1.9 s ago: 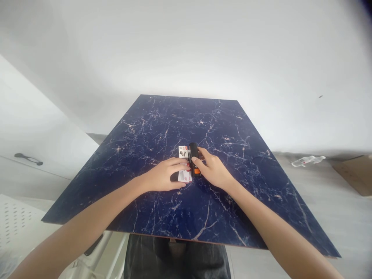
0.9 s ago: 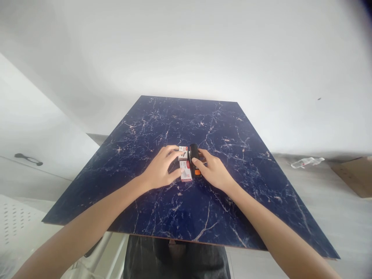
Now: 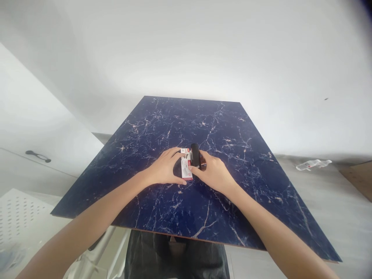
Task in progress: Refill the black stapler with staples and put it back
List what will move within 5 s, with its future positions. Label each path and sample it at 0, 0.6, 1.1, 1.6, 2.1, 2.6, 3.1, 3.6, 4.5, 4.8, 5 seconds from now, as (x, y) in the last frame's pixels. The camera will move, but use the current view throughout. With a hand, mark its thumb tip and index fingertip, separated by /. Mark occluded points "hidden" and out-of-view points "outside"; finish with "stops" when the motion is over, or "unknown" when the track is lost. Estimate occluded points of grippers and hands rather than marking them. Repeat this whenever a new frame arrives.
black stapler with orange tab: (195, 157) (195, 156) (222, 141) (259, 136) (259, 134) (261, 142) stops
small white box with picture: (185, 153) (185, 154) (212, 142) (247, 137) stops
red and white staple box: (187, 169) (187, 169) (214, 154) (250, 149) stops
left hand: (186, 185)/(188, 155) (183, 184)/(187, 153) (213, 165)/(212, 133) (249, 159)/(246, 127) (232, 150)/(228, 132) (191, 164)/(186, 167) (191, 167)/(193, 156) (190, 167)/(193, 156) (191, 166)/(193, 153) stops
right hand: (193, 167)/(193, 154) (194, 166)/(194, 155) (221, 148)/(222, 142) (256, 140)/(260, 139) (268, 128)/(263, 131) (206, 154)/(202, 150) (191, 173)/(188, 155) stops

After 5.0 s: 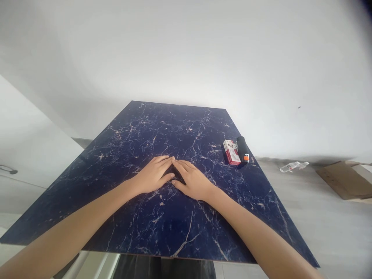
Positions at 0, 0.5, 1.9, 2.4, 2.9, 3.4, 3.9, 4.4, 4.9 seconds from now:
black stapler with orange tab: (243, 150) (243, 150) hidden (135, 142) (140, 144) (139, 141) stops
left hand: (174, 174)/(178, 159) (173, 172)/(176, 158) (127, 139)/(133, 135) (129, 148)/(131, 147) (138, 140)/(131, 127) (136, 142)/(135, 135) (133, 145)/(135, 136) stops
right hand: (174, 182)/(170, 161) (206, 152)/(201, 146) unknown

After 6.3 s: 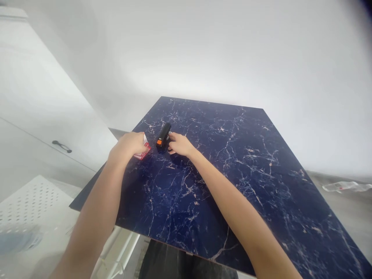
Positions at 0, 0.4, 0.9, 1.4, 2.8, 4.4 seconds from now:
black stapler with orange tab: (164, 136) (162, 136) (159, 135) (156, 135) (160, 135) (191, 160)
red and white staple box: (145, 146) (170, 133) (168, 136) (166, 139) (166, 139) (202, 170)
left hand: (148, 149)/(144, 142) (170, 135)/(169, 130) (169, 135)/(168, 130) (150, 130)/(155, 127) (202, 182)/(209, 182) (151, 136)/(142, 136)
right hand: (170, 147)/(164, 136) (184, 135)/(181, 127) (190, 139)/(183, 133) (189, 140)/(182, 135) (199, 183)/(193, 163) (202, 174)/(203, 152)

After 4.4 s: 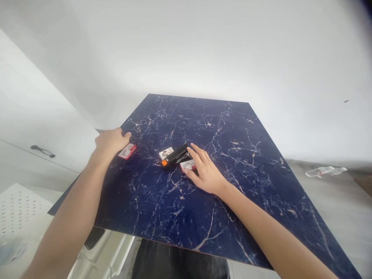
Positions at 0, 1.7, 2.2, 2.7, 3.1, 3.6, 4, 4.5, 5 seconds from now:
black stapler with orange tab: (175, 156) (180, 159) (181, 156) (180, 154) (179, 153) (179, 154) (183, 153) stops
red and white staple box: (188, 165) (192, 167) (190, 168) (204, 163) stops
red and white staple box: (127, 151) (159, 160) (159, 162) (159, 163) (158, 165) (158, 165) hidden hidden hidden
silver strip of staples: hidden hidden hidden (184, 170) (184, 170) (183, 170) (195, 162) (205, 153) (200, 157)
left hand: (137, 135)/(128, 136) (161, 139)/(166, 142) (176, 166)/(182, 154) (171, 158)/(176, 149) (169, 158)/(170, 149) (169, 158)/(171, 149) (176, 158)/(180, 156) stops
right hand: (186, 169)/(187, 147) (231, 174)/(215, 167) (194, 173)/(188, 166) (203, 168)/(200, 158) (201, 159)/(199, 151) (184, 170)/(186, 174) (195, 165)/(197, 166) (209, 156)/(208, 153) (204, 160)/(203, 156)

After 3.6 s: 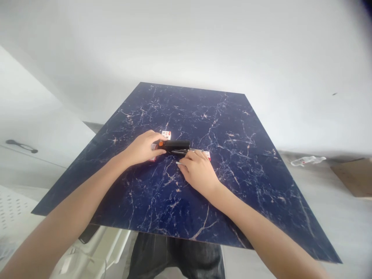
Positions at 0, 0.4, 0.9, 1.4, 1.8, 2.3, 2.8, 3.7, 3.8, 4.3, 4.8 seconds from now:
black stapler with orange tab: (174, 146) (179, 146) (179, 147) (179, 147) (178, 147) (174, 147) (175, 146) (184, 149) stops
red and white staple box: (205, 155) (205, 155) (205, 155) (205, 155) (205, 155) (205, 155) (205, 155) (203, 156) (202, 155) (202, 152) (182, 156)
red and white staple box: (153, 159) hidden hidden hidden hidden hidden hidden hidden (154, 150) (175, 158) (172, 162)
silver strip of staples: (178, 164) (191, 155) (201, 146) (196, 149) (196, 151) (192, 149) hidden hidden hidden hidden hidden
left hand: (164, 151)/(166, 142) (171, 151)/(176, 148) (170, 152)/(175, 153) (170, 151)/(175, 151) (167, 148)/(172, 145) (165, 151)/(168, 142) (167, 152)/(169, 137) (169, 157)/(177, 139) (160, 158)/(168, 137) (181, 166)/(183, 138) (178, 164)/(187, 156)
right hand: (179, 163)/(181, 167) (191, 158)/(193, 158) (205, 149)/(204, 145) (200, 152)/(198, 148) (205, 152)/(200, 151) (193, 161)/(196, 141) (187, 165)/(196, 138) (200, 161)/(203, 153) (201, 166)/(197, 147) (199, 158)/(206, 151) (183, 169)/(188, 166)

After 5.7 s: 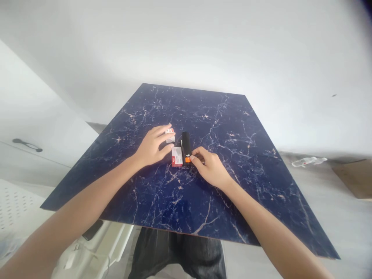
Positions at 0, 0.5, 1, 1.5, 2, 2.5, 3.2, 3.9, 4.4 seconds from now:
black stapler with orange tab: (186, 148) (186, 148) (186, 148) (188, 148) (239, 129) (272, 134) (271, 139) stops
small white box with picture: (170, 135) (175, 141) (176, 142) (178, 142) (227, 130) (259, 133) (253, 133) stops
red and white staple box: (177, 156) (177, 156) (177, 155) (179, 156) (230, 139) (258, 142) stops
left hand: (172, 145)/(176, 135) (174, 152)/(180, 143) (176, 170)/(181, 137) (178, 168)/(185, 138) (229, 149)/(233, 124) (260, 156)/(263, 126) (194, 136)/(197, 130) (197, 146)/(199, 147) (196, 146)/(198, 148)
right hand: (192, 157)/(192, 158) (193, 157)/(193, 160) (186, 165)/(188, 145) (187, 164)/(191, 142) (239, 140)/(243, 127) (270, 143)/(274, 137) (202, 140)/(200, 135) (189, 146)/(186, 132) (189, 146)/(186, 132)

